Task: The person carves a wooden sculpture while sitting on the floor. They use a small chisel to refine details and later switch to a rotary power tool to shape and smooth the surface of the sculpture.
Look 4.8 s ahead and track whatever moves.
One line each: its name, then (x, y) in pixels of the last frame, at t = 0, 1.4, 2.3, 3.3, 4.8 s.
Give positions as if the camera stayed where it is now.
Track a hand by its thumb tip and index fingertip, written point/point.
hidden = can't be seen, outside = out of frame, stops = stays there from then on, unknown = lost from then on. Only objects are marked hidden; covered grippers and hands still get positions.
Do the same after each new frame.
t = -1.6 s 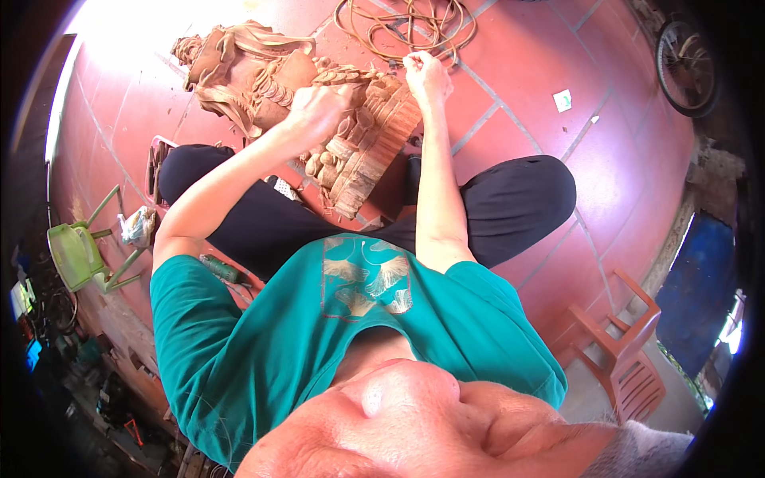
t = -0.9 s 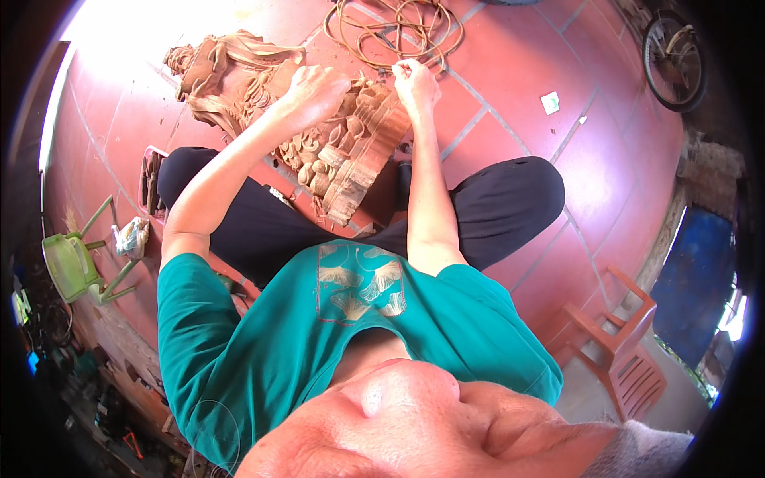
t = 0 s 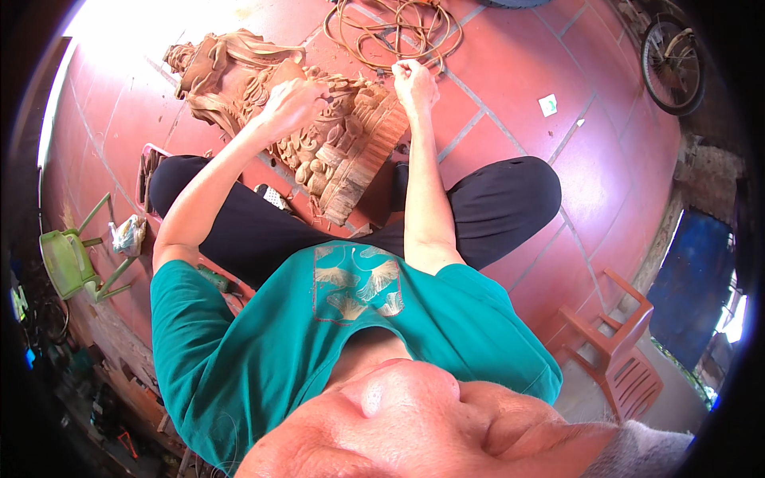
small dark-handled carving chisel: (325, 86) (349, 119) (337, 89) (320, 82) (398, 90)
left hand: (322, 101)/(322, 95) (330, 140)/(331, 131) (327, 105)/(325, 102) (318, 93)/(317, 82) (323, 117)/(323, 105)
right hand: (395, 67)/(399, 67) (394, 69)/(399, 69) (393, 67)/(398, 66) (398, 58)/(400, 54) (404, 90)/(398, 87)

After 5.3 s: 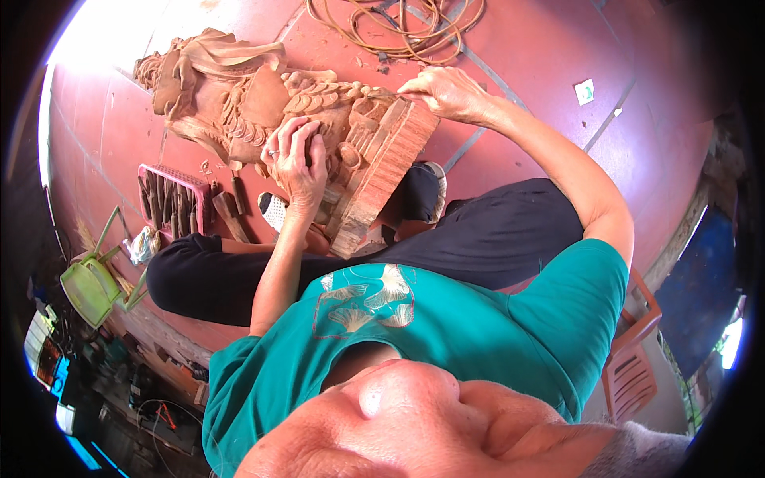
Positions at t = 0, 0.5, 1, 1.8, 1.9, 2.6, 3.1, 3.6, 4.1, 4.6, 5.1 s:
small dark-handled carving chisel: (405, 94) (399, 86) (395, 84) (395, 84) (393, 81) (372, 75) (372, 78) (387, 73) (377, 80) stops
right hand: (411, 99)/(403, 92) (408, 91)/(402, 87) (408, 86)/(405, 84) (413, 79)/(397, 79) (412, 77)/(396, 77) (381, 62)/(378, 62) (378, 75)/(382, 71) (405, 69)/(398, 69) (393, 73)/(392, 69) (392, 67)/(390, 63) (386, 76)/(389, 72)

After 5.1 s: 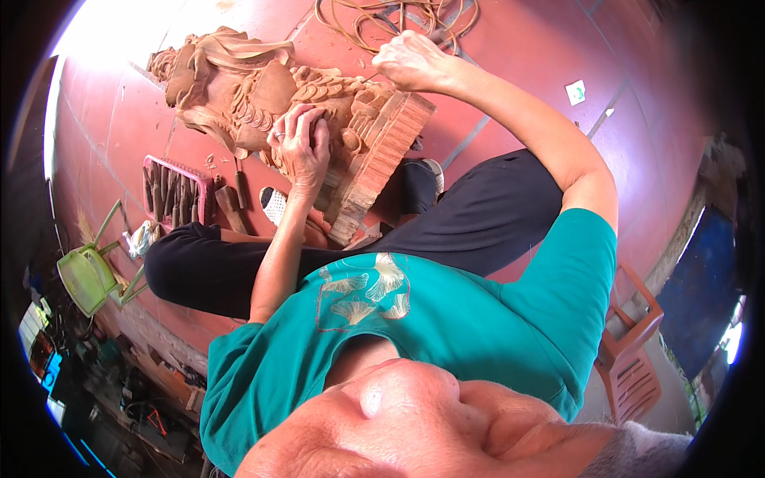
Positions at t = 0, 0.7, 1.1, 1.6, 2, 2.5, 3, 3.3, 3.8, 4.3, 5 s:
small dark-handled carving chisel: (378, 73) (395, 82) (404, 87) (403, 85) (400, 65) (373, 73) (379, 70) (380, 73) (379, 72) (382, 65) (296, 113)
right hand: (388, 72)/(391, 69) (410, 75)/(411, 71) (420, 85)/(405, 84) (422, 80)/(411, 80) (416, 62)/(405, 62) (380, 70)/(382, 64) (395, 59)/(389, 61) (397, 67)/(390, 67) (397, 62)/(393, 63) (384, 63)/(380, 63) (269, 104)/(276, 88)

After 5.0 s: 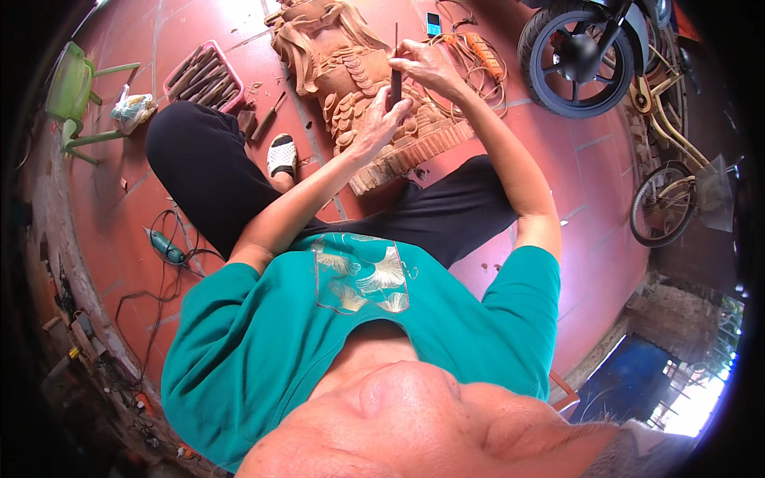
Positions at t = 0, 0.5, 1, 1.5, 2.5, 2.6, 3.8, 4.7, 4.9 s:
small dark-handled carving chisel: (396, 81) (326, 100) (322, 116) (324, 113) (336, 128) (336, 127) (335, 113) stops
left hand: (407, 100)/(406, 93) (327, 113)/(322, 97) (322, 126)/(321, 112) (324, 117)/(324, 107) (337, 135)/(336, 129) (337, 133)/(336, 128) (336, 116)/(337, 115) (336, 117)/(337, 113) (336, 120)/(330, 112)
right hand: (390, 62)/(394, 59) (410, 56)/(414, 53) (402, 79)/(402, 63) (397, 88)/(402, 73) (394, 94)/(410, 81) stops

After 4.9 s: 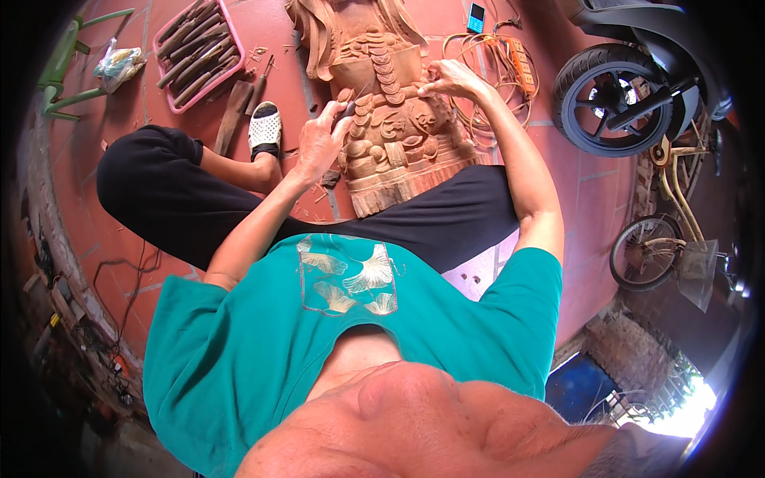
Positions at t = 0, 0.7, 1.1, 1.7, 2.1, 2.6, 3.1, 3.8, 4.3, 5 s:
small dark-handled carving chisel: (348, 109) (330, 93) (345, 96) (339, 91) (344, 95) (326, 80) (342, 99) (335, 94) (273, 44) (318, 42)
left hand: (347, 118)/(343, 106) (333, 100)/(333, 90) (340, 106)/(340, 90) (335, 97)/(339, 88) (340, 106)/(341, 87) (323, 86)/(327, 78) (343, 105)/(345, 95) (334, 103)/(336, 90) (264, 56)/(275, 37) (305, 47)/(319, 37)
right hand: (420, 94)/(438, 80) (417, 93)/(432, 77) (418, 93)/(429, 78) (417, 93)/(430, 75) (416, 94)/(429, 76) (418, 93)/(428, 75) (417, 91)/(425, 72) (416, 91)/(426, 75) (402, 54)/(414, 44) (392, 48)/(410, 38)

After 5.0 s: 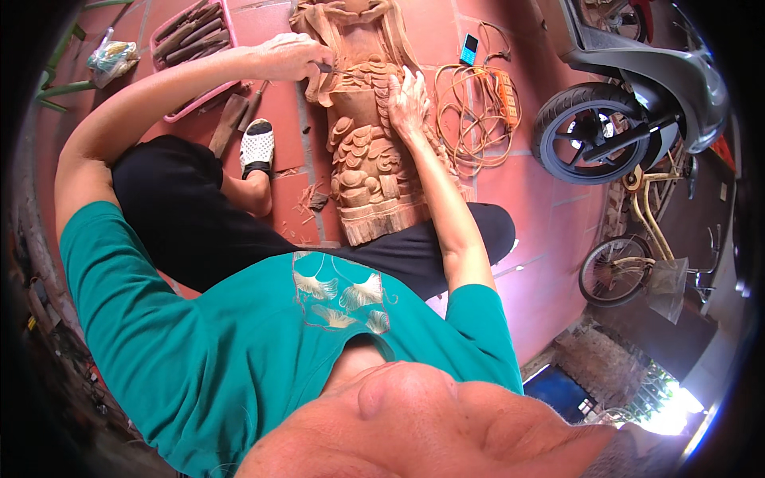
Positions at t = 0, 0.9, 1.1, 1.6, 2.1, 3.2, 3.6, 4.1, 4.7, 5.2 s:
small dark-handled carving chisel: (324, 67) (333, 89) (333, 91) (325, 80) (326, 80) (317, 82) (312, 75) (313, 83) (308, 72) (308, 77)
left hand: (311, 71)/(325, 62) (328, 91)/(331, 85) (321, 92)/(326, 88) (312, 84)/(319, 75) (313, 83)/(325, 73) (303, 83)/(318, 74) (300, 77)/(312, 69) (307, 87)/(311, 85) (300, 75)/(306, 68) (302, 80)/(308, 73)

